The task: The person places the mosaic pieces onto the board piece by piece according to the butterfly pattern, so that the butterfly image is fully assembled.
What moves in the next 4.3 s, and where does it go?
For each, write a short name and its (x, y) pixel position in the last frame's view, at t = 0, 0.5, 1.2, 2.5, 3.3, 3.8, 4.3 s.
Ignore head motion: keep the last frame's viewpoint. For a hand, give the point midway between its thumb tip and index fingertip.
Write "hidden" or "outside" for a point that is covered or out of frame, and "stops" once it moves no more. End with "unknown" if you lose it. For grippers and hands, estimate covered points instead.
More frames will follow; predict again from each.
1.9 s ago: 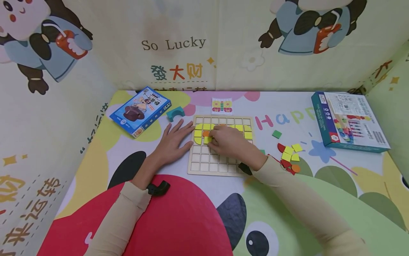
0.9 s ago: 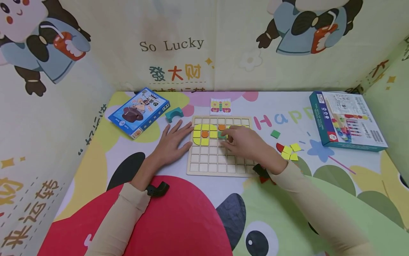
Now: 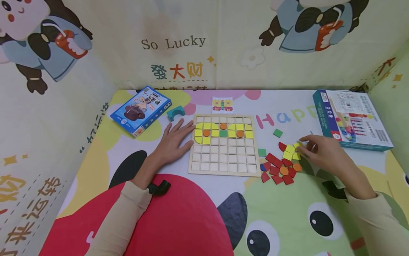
yellow square tile: (297, 146) (298, 146) (285, 142) (214, 141) stops
right hand: (299, 147) (301, 149) (288, 147) (217, 144) (238, 136) (278, 134) (280, 137)

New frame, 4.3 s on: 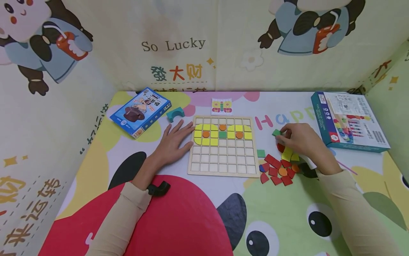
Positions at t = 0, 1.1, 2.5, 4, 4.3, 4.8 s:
green square tile: (276, 133) (223, 142) stops
yellow square tile: (288, 150) (288, 150) hidden (289, 144) (280, 141) (243, 142)
right hand: (279, 138) (226, 146) (282, 147) (293, 149) (283, 147) (247, 146)

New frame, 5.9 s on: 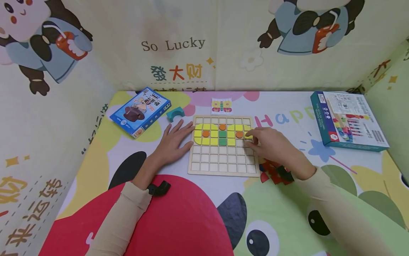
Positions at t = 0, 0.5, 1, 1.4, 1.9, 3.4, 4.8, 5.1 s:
yellow square tile: hidden hidden (286, 155) (286, 151) (287, 149) (240, 142) stops
right hand: (247, 143) (282, 151) (290, 160) (289, 156) (289, 155) (243, 144) (294, 160) (292, 160)

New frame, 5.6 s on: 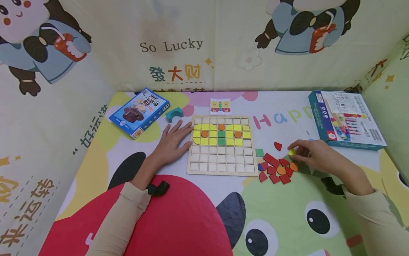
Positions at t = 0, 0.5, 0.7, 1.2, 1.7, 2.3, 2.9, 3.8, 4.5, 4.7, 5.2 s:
yellow quarter-circle tile: (291, 152) (291, 153) (292, 152) (292, 153) (291, 151) (256, 143) (247, 141) stops
right hand: (292, 157) (291, 158) (292, 158) (292, 157) (291, 156) (255, 148) (247, 146) (250, 146) (249, 145) (253, 144) (269, 148)

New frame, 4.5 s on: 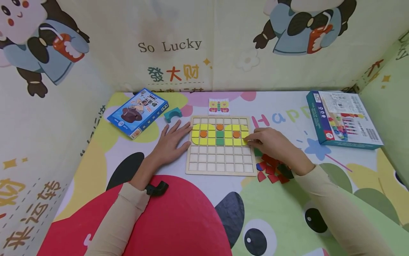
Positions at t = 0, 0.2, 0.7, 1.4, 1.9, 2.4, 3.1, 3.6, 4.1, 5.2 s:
red quarter-circle tile: (263, 166) (263, 166) (263, 166) (263, 166) (260, 161) (259, 159) (259, 158) (260, 157) (245, 151) (194, 150)
right hand: (247, 145) (252, 144) (267, 147) (266, 171) (264, 169) (259, 165) (262, 163) (259, 164) (245, 157) (194, 154)

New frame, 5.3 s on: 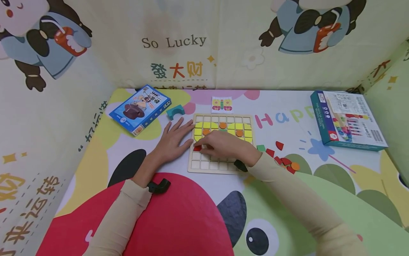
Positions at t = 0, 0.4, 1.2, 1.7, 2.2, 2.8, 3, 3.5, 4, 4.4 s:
red square tile: (270, 153) (270, 153) (270, 153) (270, 153) (270, 153) (270, 152) (270, 152) (246, 146) (207, 146) (205, 147)
right hand: (197, 152) (196, 151) (195, 151) (209, 147) (255, 142) (272, 158) (271, 158) (247, 152) (206, 150) (206, 153)

